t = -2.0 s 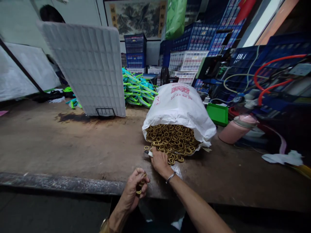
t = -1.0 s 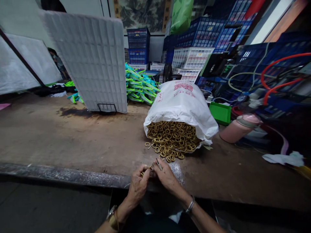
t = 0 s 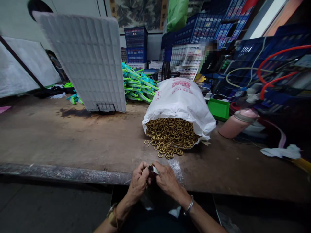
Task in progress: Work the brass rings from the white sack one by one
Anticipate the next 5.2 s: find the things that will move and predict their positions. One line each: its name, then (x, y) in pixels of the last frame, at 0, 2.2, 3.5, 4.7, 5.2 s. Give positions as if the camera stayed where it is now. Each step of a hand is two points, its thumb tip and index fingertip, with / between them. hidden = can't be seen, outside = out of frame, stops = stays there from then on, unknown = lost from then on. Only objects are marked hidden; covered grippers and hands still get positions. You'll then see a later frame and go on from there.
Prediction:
small white-handled trimming knife: (155, 170) (161, 164) (171, 167) (163, 176) (164, 167)
left hand: (150, 166)/(150, 172) (160, 183)/(161, 186) unknown
right hand: (159, 175)/(153, 172) (168, 167)/(161, 163) (166, 166)/(166, 167) (165, 179)/(160, 178) (169, 173)/(164, 169)

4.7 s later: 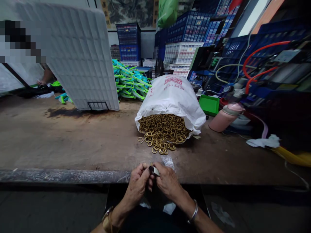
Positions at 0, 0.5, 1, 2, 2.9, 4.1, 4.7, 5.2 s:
small white-handled trimming knife: (155, 171) (157, 162) (152, 153) (155, 162) (150, 168) (137, 138) (145, 159) (150, 162)
brass ring: (151, 170) (152, 173) (143, 174) hidden hidden hidden hidden hidden
left hand: (152, 167)/(151, 173) (152, 174)/(151, 180) (142, 168)/(145, 170) (146, 167)/(147, 172) (145, 165)/(144, 171) (126, 162)/(127, 168) (134, 159)/(135, 159) (143, 162)/(142, 168)
right hand: (158, 174)/(152, 173) (162, 168)/(157, 165) (158, 155)/(155, 153) (147, 162)/(150, 169) (153, 173)/(148, 172) (141, 141)/(141, 138) (147, 161)/(143, 158) (143, 161)/(145, 164)

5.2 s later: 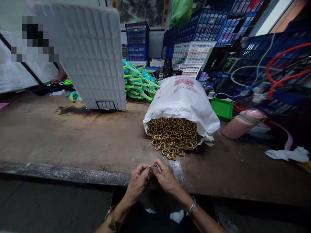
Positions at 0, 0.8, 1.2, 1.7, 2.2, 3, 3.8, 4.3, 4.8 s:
small white-handled trimming knife: (158, 168) (159, 164) (160, 168) (155, 171) (154, 170) (154, 141) (163, 159) (157, 168) (159, 167)
brass ring: hidden hidden hidden hidden hidden hidden (152, 160) (150, 170) (150, 171)
left hand: (151, 168)/(150, 173) (151, 168)/(151, 177) (151, 167)/(150, 174) (151, 168)/(149, 174) (150, 169)/(149, 175) (142, 168)/(144, 171) (148, 163)/(148, 162) (151, 173)/(152, 176) (150, 173)/(148, 179)
right hand: (152, 166)/(154, 170) (152, 164)/(155, 170) (157, 168)/(155, 171) (160, 176)/(152, 172) (158, 174)/(153, 172) (159, 143)/(157, 139) (153, 159)/(153, 162) (151, 167)/(151, 169) (152, 166)/(153, 172)

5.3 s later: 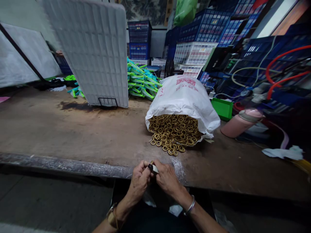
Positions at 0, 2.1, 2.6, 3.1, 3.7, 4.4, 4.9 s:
small white-handled trimming knife: (154, 169) hidden hidden hidden (170, 172) (164, 172) (160, 167)

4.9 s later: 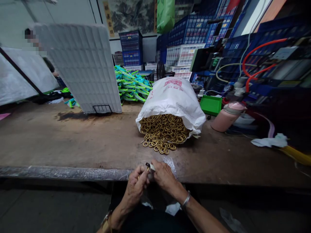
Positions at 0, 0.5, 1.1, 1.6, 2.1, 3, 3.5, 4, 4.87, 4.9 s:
small white-handled trimming knife: (151, 166) (144, 145) (142, 147) (155, 157) (153, 162) (148, 169) (167, 153) (167, 152) (156, 160) (156, 160)
bunch of brass rings: hidden (135, 182) (132, 177) hidden hidden hidden (142, 181) (141, 178) hidden hidden
left hand: (151, 172)/(148, 180) (137, 167)/(140, 170) (135, 163)/(135, 169) (146, 168)/(148, 166) (145, 165)/(144, 173) (144, 165)/(142, 172) (145, 167)/(146, 175) (145, 166)/(145, 170) (147, 168)/(151, 171) (147, 168)/(150, 171)
right hand: (157, 168)/(153, 167) (148, 147)/(147, 145) (147, 150)/(143, 147) (148, 164)/(148, 165) (146, 163)/(147, 169) (151, 171)/(147, 170) (169, 155)/(167, 153) (170, 154)/(167, 154) (150, 169)/(149, 166) (150, 168)/(150, 166)

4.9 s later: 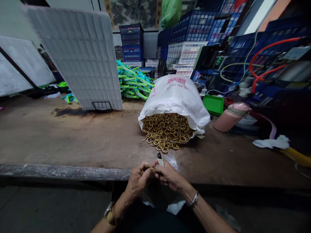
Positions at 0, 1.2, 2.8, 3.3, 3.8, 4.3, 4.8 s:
small white-handled trimming knife: (160, 161) (154, 169) (174, 155) (166, 165) (166, 163) (157, 168) (167, 155)
brass ring: hidden hidden (169, 153) (157, 164) (155, 167) (153, 167) (158, 172)
left hand: (152, 169)/(154, 172) (150, 167)/(148, 173) (164, 195)/(160, 205) (156, 163)/(154, 170) (155, 165)/(154, 172) (154, 164)/(153, 170) (157, 171)/(159, 179)
right hand: (154, 168)/(153, 166) (158, 174)/(152, 172) (169, 154)/(169, 155) (158, 164)/(160, 167) (160, 162)/(160, 168) (162, 172)/(156, 170) (171, 159)/(167, 156)

